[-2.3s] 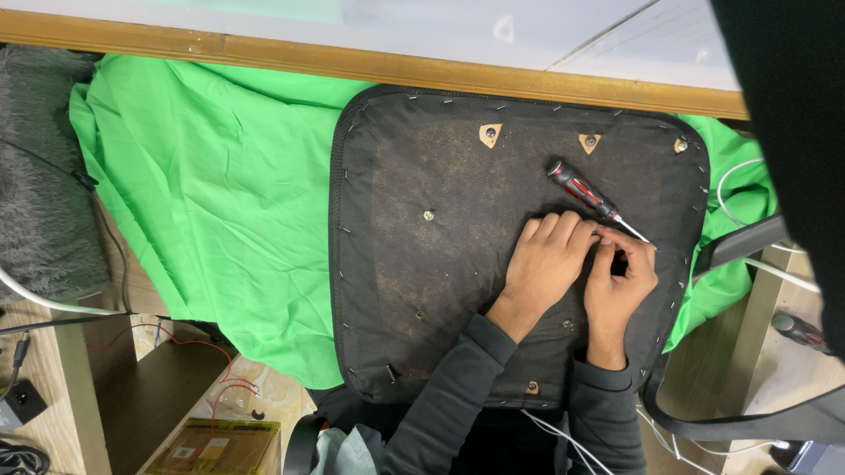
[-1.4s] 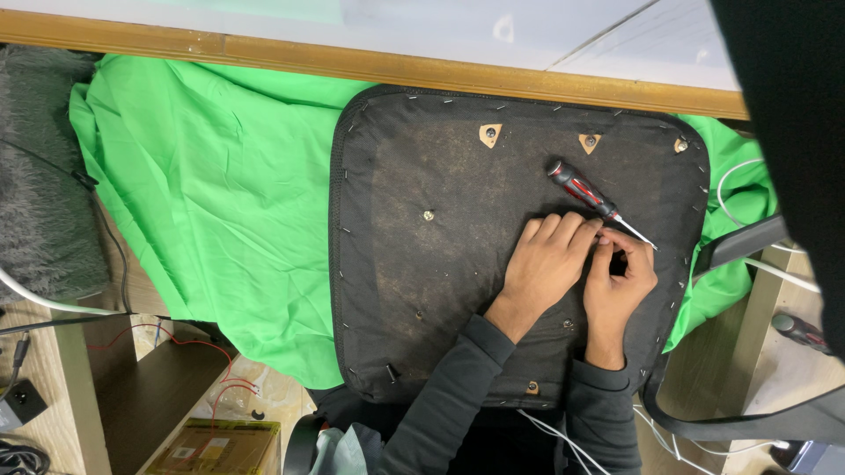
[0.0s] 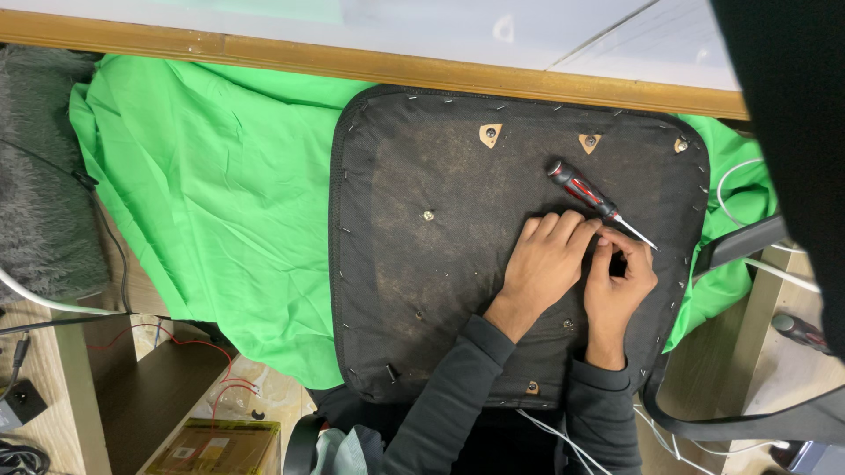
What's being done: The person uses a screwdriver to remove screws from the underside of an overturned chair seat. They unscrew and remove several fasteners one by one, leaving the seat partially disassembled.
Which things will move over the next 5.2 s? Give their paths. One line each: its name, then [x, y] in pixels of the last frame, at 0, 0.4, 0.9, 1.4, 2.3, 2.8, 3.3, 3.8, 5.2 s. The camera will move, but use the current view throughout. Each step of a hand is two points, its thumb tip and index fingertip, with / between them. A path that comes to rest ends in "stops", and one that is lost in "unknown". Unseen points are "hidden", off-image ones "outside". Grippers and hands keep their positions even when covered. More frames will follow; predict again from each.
red and black screwdriver: [597, 202] [597, 202] [597, 202] [597, 202] [597, 202] [597, 202] [582, 215] [573, 216] [417, 214]
black bolt: [598, 231] [598, 231] [597, 231] [597, 231] [597, 231] [584, 223] [563, 226] [543, 228] [532, 235]
left hand: [585, 240]/[595, 219] [588, 240]/[596, 219] [587, 240]/[592, 220] [590, 239]/[591, 220] [592, 240]/[593, 221] [587, 230]/[584, 214] [534, 236]/[541, 217] [548, 235]/[546, 207] [426, 229]/[411, 185]
right hand: [602, 238]/[605, 230] [598, 236]/[602, 230] [598, 237]/[601, 231] [598, 237]/[602, 231] [601, 238]/[603, 231] [621, 240]/[626, 235] [571, 236]/[606, 219] [571, 241]/[596, 221] [455, 255]/[459, 246]

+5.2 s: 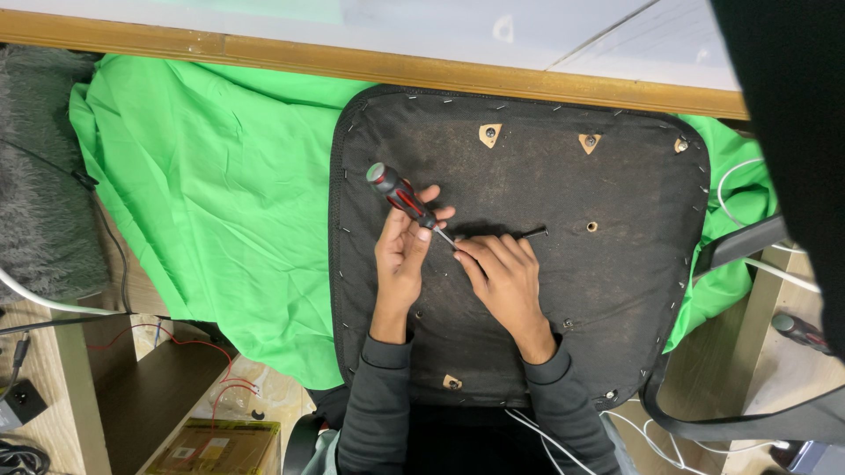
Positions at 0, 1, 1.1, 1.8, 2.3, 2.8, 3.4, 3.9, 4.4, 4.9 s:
red and black screwdriver: [419, 212] [374, 221] [372, 220] [374, 230] [371, 233] [374, 231] [378, 224] [378, 214] [375, 223] [392, 220]
left hand: [427, 227]/[412, 184] [406, 222]/[385, 192] [406, 221]/[381, 191] [401, 226]/[373, 206] [400, 229]/[365, 207] [404, 228]/[369, 207] [413, 225]/[373, 202] [412, 227]/[382, 211] [409, 225]/[380, 209] [420, 220]/[423, 211]

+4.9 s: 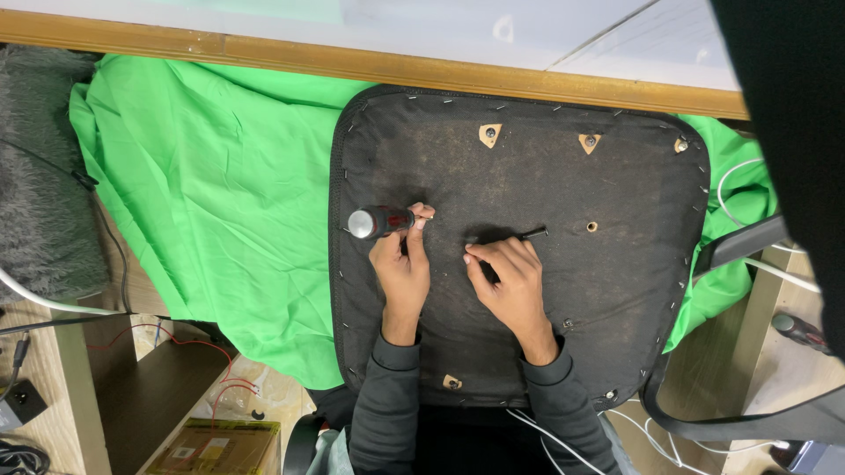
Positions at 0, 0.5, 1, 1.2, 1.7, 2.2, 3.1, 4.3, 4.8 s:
red and black screwdriver: [392, 220] [399, 228] [384, 220] [396, 219] [373, 232] [383, 228] [386, 242] [374, 222] [377, 221]
right hand: [467, 255]/[470, 251] [467, 255]/[469, 250] [466, 254]/[469, 250] [467, 255]/[469, 250] [468, 255]/[470, 250] [468, 255]/[471, 250] [468, 254]/[470, 251] [456, 262]/[458, 248] [433, 261]/[427, 229]

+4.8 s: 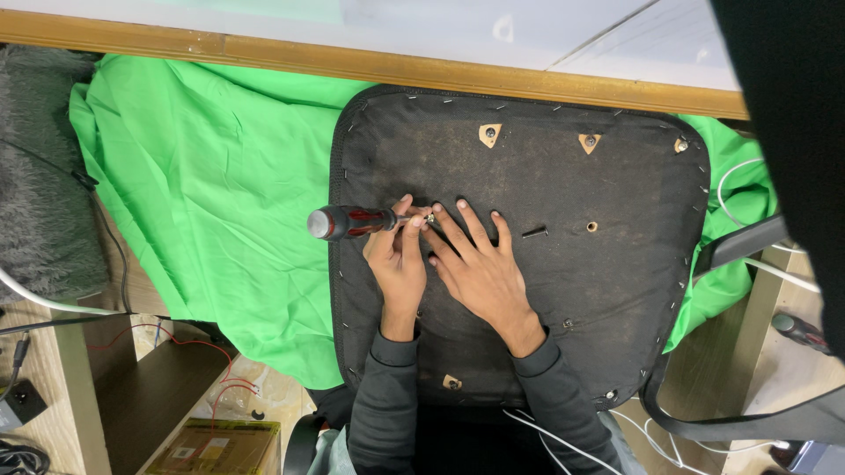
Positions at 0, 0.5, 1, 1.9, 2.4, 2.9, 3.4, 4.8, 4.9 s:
red and black screwdriver: [376, 220] [362, 222] [365, 211] [438, 178] [426, 179] [479, 208] [601, 266] [660, 268] [660, 269]
black bolt: [533, 234] [533, 234] [533, 234] [533, 234] [533, 234] [533, 234] [533, 234] [549, 238] [550, 240]
dark bolt with shiny head: [430, 218] [433, 222] [449, 224] [497, 235] [502, 240] [483, 237] [464, 235] stops
left hand: [415, 218]/[412, 198] [413, 219]/[408, 200] [427, 221]/[420, 198] [486, 221]/[476, 194] [476, 222]/[470, 194] [502, 243]/[496, 226] [535, 268]/[537, 266] [538, 240]/[543, 230] [540, 243]/[544, 232]
right hand: [433, 261]/[426, 229] [437, 258]/[431, 226] [449, 253]/[451, 229] [491, 237]/[502, 229] [488, 238]/[500, 231] [503, 262]/[532, 232] [555, 262]/[547, 232] [619, 249]/[613, 227] [619, 250]/[613, 227]

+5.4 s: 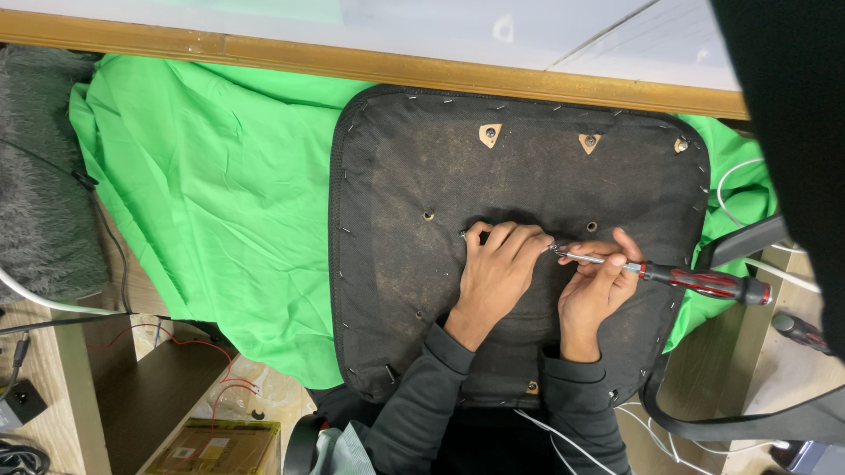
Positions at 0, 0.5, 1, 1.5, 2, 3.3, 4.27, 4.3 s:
red and black screwdriver: [663, 274] [661, 277] [655, 277] [656, 277] [659, 273] [619, 246] [537, 219] [537, 219]
black bolt: [552, 247] [550, 245] [550, 243] [550, 244] [549, 245] [549, 263] [562, 256] [562, 256]
left hand: [539, 246]/[546, 237] [534, 248]/[547, 235] [533, 247]/[546, 232] [539, 247]/[546, 233] [539, 249]/[547, 236] [544, 263]/[550, 251] [552, 260]/[557, 245] [552, 260]/[557, 245]
right hand: [621, 260]/[617, 231] [618, 261]/[617, 231] [606, 255]/[610, 230] [607, 254]/[611, 230] [610, 253]/[612, 230] [570, 254]/[560, 254] [553, 258]/[563, 249] [554, 256]/[563, 248]

